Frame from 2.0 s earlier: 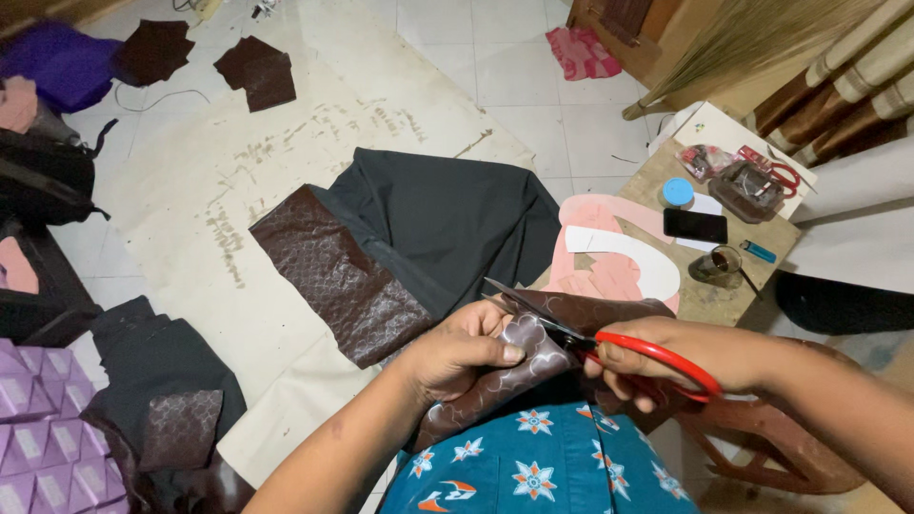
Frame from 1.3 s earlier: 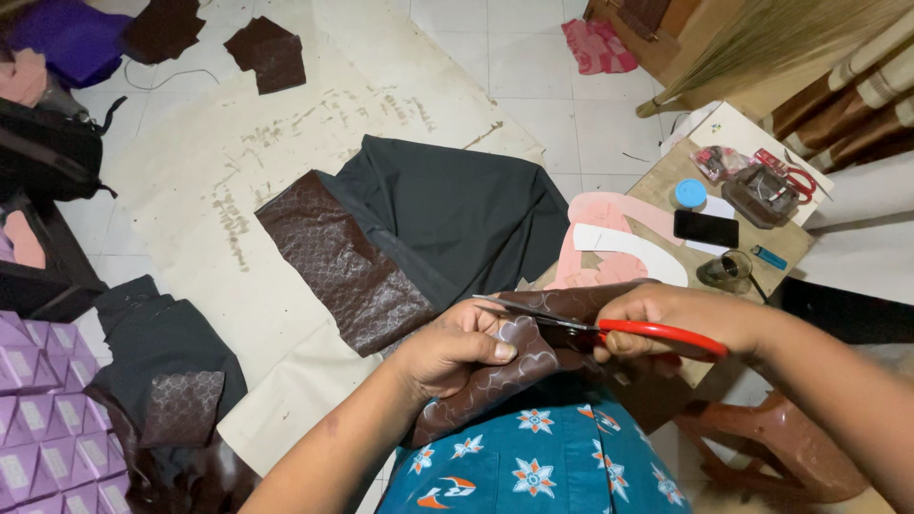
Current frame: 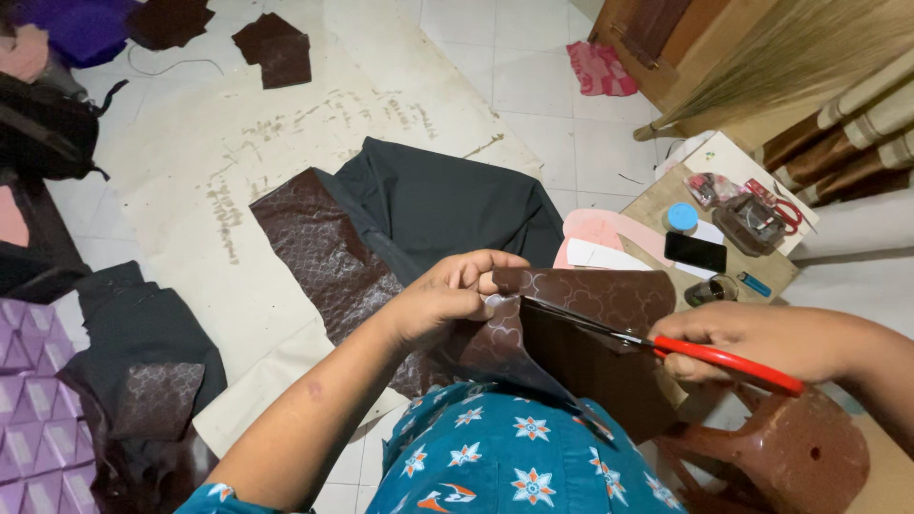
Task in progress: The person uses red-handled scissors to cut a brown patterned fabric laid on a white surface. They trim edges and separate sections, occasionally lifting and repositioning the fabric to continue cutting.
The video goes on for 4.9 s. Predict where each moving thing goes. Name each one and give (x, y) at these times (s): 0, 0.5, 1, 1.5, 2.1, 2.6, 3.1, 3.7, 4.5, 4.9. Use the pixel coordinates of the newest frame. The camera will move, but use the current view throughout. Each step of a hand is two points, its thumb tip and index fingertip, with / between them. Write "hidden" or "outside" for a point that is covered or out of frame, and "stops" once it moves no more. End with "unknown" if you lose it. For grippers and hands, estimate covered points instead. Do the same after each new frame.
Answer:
red-handled scissors: (654, 344) (657, 330) (606, 316) (621, 338) (537, 407) (538, 398) (545, 401) (561, 422) (576, 392) (584, 362)
brown flower-patterned fabric strip: (571, 346) (569, 332) (582, 307) (587, 328) (578, 372) (577, 367) (578, 365) (590, 378) (572, 365) (568, 351)
left hand: (482, 309)/(527, 271) (499, 288)/(502, 243) (552, 286)/(570, 245) (548, 294)/(554, 283) (532, 316)/(531, 295) (529, 325)/(524, 302) (534, 330)/(528, 307) (557, 352)/(554, 329) (540, 352)/(541, 332) (529, 323)/(531, 299)
right hand: (666, 370)/(678, 377) (659, 359)/(653, 351) (566, 328)/(585, 325) (594, 335)/(594, 329) (541, 408)/(512, 417) (533, 398)/(515, 412) (533, 403)/(527, 420) (551, 427)/(547, 444) (547, 394)/(574, 394) (563, 370)/(585, 365)

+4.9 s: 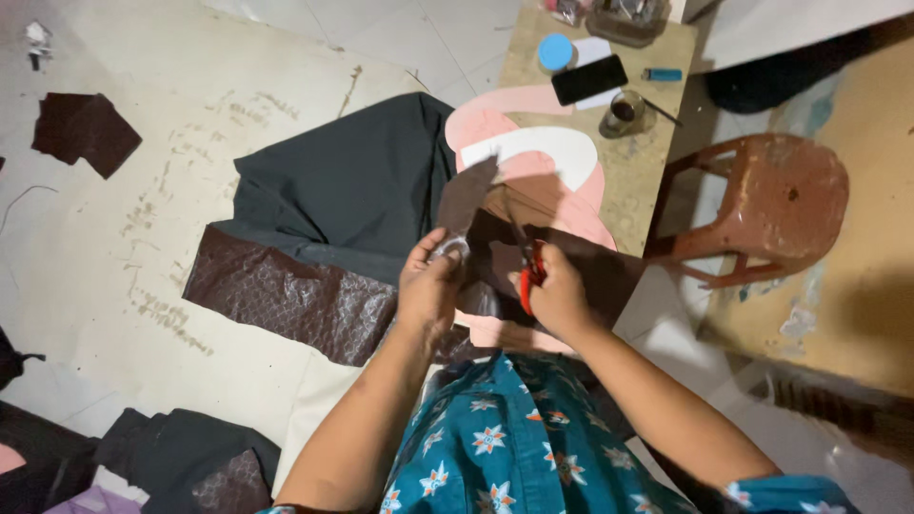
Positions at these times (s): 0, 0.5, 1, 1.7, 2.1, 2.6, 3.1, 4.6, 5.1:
red-handled scissors: (527, 257) (727, 298) (676, 334) (531, 227) (564, 227) (655, 250) (781, 150) (521, 261) (521, 291)
brown flower-patterned fabric strip: (507, 257) (529, 279) (537, 278) (355, 344) (349, 435) (352, 331) (541, 249) (522, 242) (520, 252)
left hand: (455, 256)/(445, 232) (425, 264)/(427, 239) (403, 251)/(426, 253) (153, 279)/(195, 297) outside outside/(5, 390) (355, 271)/(344, 251) (419, 291)/(434, 288) (452, 283)/(464, 294)
right hand: (512, 277)/(529, 259) (705, 314)/(733, 305) (647, 337)/(660, 344) (533, 250)/(529, 228) (569, 227)/(567, 230) (645, 267)/(656, 244) (775, 172)/(799, 161) (515, 280)/(523, 259) (509, 312)/(519, 302)

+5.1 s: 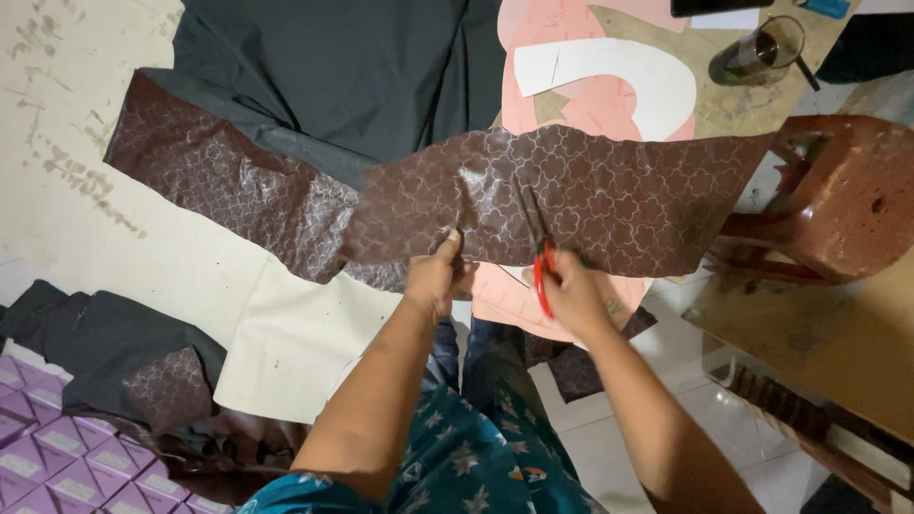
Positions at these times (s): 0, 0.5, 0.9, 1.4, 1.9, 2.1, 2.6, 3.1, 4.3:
red-handled scissors: (541, 250) (499, 318) (498, 297) (497, 299) (494, 300) (496, 301) (498, 299) (504, 302) (506, 281)
brown flower-patterned fabric strip: (550, 200) (554, 206) (565, 208) (563, 208) (561, 208) (561, 208) (564, 218) (566, 220) (575, 224)
left hand: (460, 223)/(470, 237) (461, 235)/(470, 251) (466, 240)/(477, 261) (465, 242)/(476, 264) (467, 243)/(477, 264) (467, 245)/(479, 265) (465, 258)/(479, 273) (464, 262)/(475, 275) (473, 268)/(476, 299)
right hand: (522, 272)/(535, 261) (496, 322)/(474, 332) (498, 299)/(473, 309) (501, 301)/(479, 319) (496, 302)/(473, 318) (495, 304)/(472, 320) (503, 297)/(474, 317) (509, 303)/(489, 325) (503, 277)/(479, 296)

